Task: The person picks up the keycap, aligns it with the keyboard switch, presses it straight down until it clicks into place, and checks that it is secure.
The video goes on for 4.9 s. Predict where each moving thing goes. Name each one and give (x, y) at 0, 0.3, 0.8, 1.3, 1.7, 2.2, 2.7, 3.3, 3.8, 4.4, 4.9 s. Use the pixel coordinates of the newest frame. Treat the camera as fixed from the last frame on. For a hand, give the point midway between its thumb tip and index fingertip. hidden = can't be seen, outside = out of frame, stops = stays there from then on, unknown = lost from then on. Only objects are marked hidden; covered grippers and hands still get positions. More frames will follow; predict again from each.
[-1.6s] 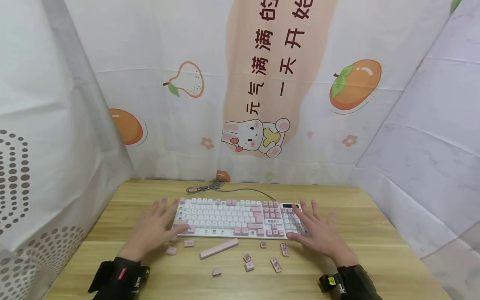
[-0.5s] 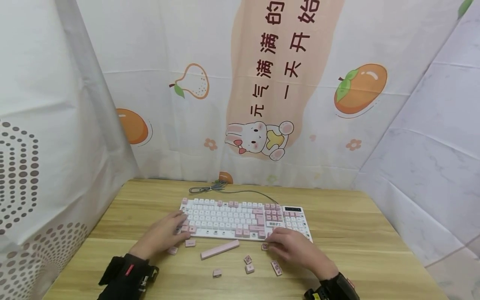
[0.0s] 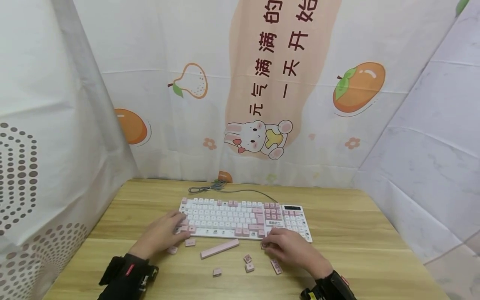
small square pink keycap: (265, 245) (264, 245) (265, 247) (264, 246) (265, 240) (266, 239) (269, 238) (269, 235) (273, 230) (276, 223) (281, 220)
right hand: (268, 250) (268, 252) (268, 253) (267, 251) (267, 243) (270, 242) (271, 243) (271, 241) (274, 234) (278, 227) (283, 223)

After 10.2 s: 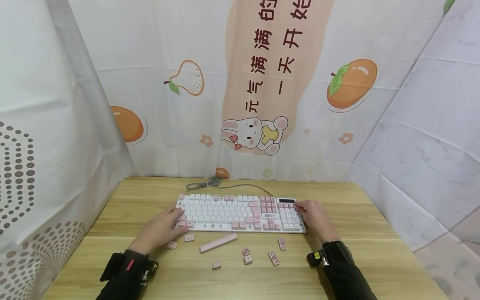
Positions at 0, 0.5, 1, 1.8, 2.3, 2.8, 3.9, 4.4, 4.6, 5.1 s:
right hand: (301, 207) (298, 207) (296, 206) (295, 208) (291, 212) (282, 236) (281, 248) stops

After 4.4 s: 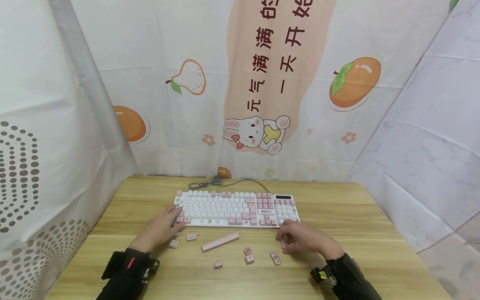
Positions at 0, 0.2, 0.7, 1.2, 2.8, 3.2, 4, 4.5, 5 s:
oblong pink keycap: (284, 242) (284, 242) (284, 242) (284, 241) (287, 218) stops
right hand: (284, 248) (284, 248) (284, 248) (283, 248) (288, 220) (288, 220) (288, 220) (290, 218) (291, 216)

